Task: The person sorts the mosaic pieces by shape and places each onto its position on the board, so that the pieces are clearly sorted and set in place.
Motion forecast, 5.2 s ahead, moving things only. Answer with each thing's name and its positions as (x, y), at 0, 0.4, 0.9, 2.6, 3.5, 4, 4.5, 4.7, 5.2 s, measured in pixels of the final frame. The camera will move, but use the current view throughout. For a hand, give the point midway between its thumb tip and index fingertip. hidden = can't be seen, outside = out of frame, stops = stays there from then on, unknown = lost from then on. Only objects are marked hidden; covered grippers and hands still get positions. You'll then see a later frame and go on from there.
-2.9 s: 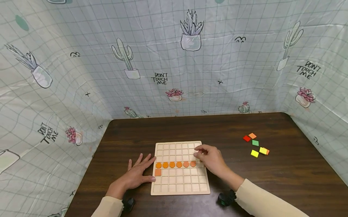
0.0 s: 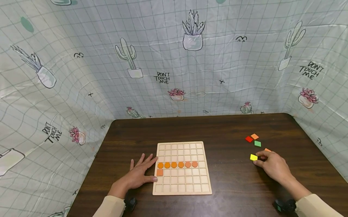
yellow square tile: (254, 157) (253, 157) (251, 155) (238, 152) (225, 152) (219, 153) (212, 154) (209, 154) (201, 155)
right hand: (254, 156) (253, 156) (253, 153) (240, 152) (227, 152) (221, 153) (214, 154) (211, 154) (203, 155)

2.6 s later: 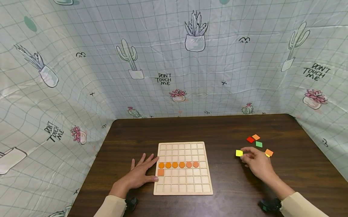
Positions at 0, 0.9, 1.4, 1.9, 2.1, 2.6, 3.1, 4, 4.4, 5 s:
yellow square tile: (239, 153) (226, 153) (220, 154) (213, 154) (210, 155) (202, 156) (189, 158) (170, 167) (169, 170) (168, 172)
right hand: (241, 152) (228, 153) (222, 154) (215, 154) (212, 155) (204, 156) (192, 158) (174, 166) (172, 169) (172, 170)

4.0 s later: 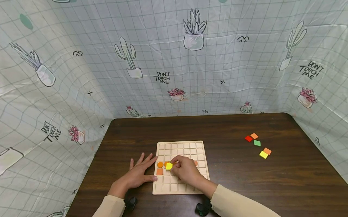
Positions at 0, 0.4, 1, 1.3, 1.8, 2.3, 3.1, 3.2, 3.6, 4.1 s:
right hand: (173, 166) (171, 168) (171, 169) (172, 170) (172, 169) (171, 170) (171, 167) (172, 167) (176, 163) (193, 152)

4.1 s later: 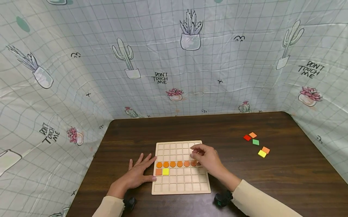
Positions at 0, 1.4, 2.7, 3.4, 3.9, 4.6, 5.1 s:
right hand: (191, 151) (251, 142) (263, 150) (261, 151) (258, 152) stops

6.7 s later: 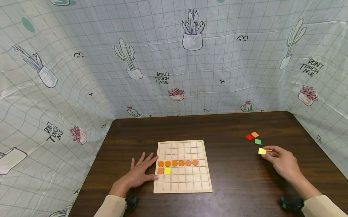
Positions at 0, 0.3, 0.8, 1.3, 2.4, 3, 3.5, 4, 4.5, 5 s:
pale yellow square tile: (263, 151) (258, 151) (252, 151) (246, 151) (227, 150) (217, 151) (208, 153) (201, 156) (191, 160) (182, 164)
right hand: (262, 150) (258, 150) (252, 150) (246, 150) (229, 149) (219, 150) (210, 153) (204, 155) (193, 159) (186, 162)

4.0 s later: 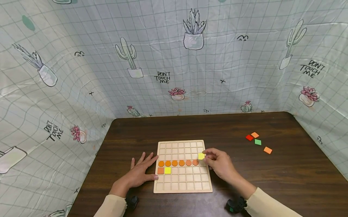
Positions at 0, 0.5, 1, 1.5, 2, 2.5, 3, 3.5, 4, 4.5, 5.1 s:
pale yellow square tile: (202, 156) (191, 160) (182, 163) (178, 166) (177, 168) stops
right hand: (204, 155) (194, 159) (186, 162) (181, 165) (179, 167) (178, 170) (178, 170) (177, 169) (177, 169) (178, 167) (181, 162)

